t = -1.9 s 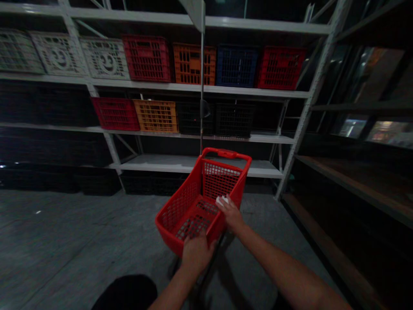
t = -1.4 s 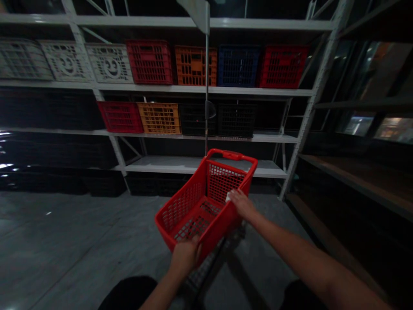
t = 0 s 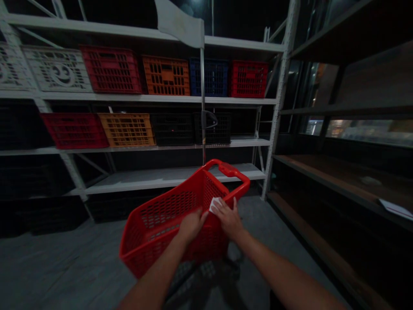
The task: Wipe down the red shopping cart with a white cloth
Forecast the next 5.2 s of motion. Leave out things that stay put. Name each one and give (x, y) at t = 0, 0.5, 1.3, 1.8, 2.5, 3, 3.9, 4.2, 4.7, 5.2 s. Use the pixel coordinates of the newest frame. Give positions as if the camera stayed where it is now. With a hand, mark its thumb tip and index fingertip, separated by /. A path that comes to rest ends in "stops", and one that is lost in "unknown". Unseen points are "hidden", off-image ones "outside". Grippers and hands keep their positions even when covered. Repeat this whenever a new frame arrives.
white cloth: (215, 205) (248, 187) (238, 195) (243, 196) (231, 181) (236, 202) (230, 193) (226, 184) (212, 213) (208, 229)
left hand: (206, 213)/(201, 217) (206, 213)/(200, 218) (206, 216)/(201, 220) (198, 221)/(193, 227) (186, 224)/(181, 228) (171, 230)/(172, 229) (234, 236)/(226, 232) (230, 238)/(218, 240) (217, 238)/(206, 243) (209, 241)/(202, 238)
right hand: (220, 214)/(211, 207) (250, 196)/(252, 182) (239, 202)/(248, 189) (244, 206)/(244, 191) (230, 181)/(226, 177) (239, 200)/(234, 192) (235, 195)/(225, 193) (230, 184)/(224, 188) (213, 209)/(211, 217) (210, 225)/(203, 231)

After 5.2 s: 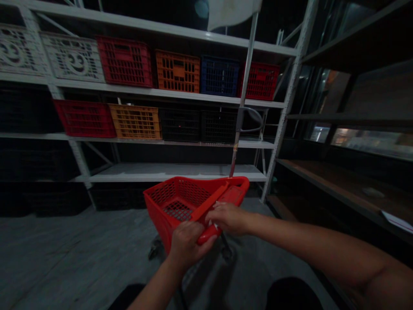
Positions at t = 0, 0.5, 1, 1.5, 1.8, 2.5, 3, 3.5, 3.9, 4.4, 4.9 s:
white cloth: (213, 224) (214, 203) (236, 186) (224, 203) (236, 189) (229, 187) (206, 193) (227, 204) (227, 203) (227, 202) (229, 210)
left hand: (213, 235)/(206, 233) (211, 237)/(202, 239) (198, 236)/(191, 237) (184, 235)/(180, 235) (171, 230)/(174, 223) (175, 206)/(162, 213) (174, 205)/(163, 212) (165, 208)/(157, 216) (169, 209)/(161, 217) (171, 208)/(163, 215) (170, 205)/(163, 209)
right hand: (214, 221)/(207, 225) (222, 196)/(213, 203) (236, 187)/(231, 190) (222, 223)/(215, 210) (239, 200)/(234, 188) (234, 182)/(227, 181) (209, 193)/(208, 198) (226, 206)/(221, 212) (227, 200)/(229, 205) (231, 203)/(222, 204) (233, 225)/(225, 215)

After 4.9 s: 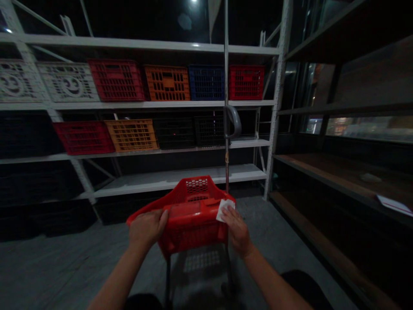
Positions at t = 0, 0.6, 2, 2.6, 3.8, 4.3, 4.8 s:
white cloth: (225, 210) hidden (196, 157) (209, 204) (190, 213) (187, 218) hidden
left hand: (167, 212)/(162, 216) (217, 203)/(213, 199) (190, 217)/(186, 225) (183, 218)/(180, 227) (181, 223)/(168, 231) (171, 227)/(157, 234) (157, 232)/(142, 238)

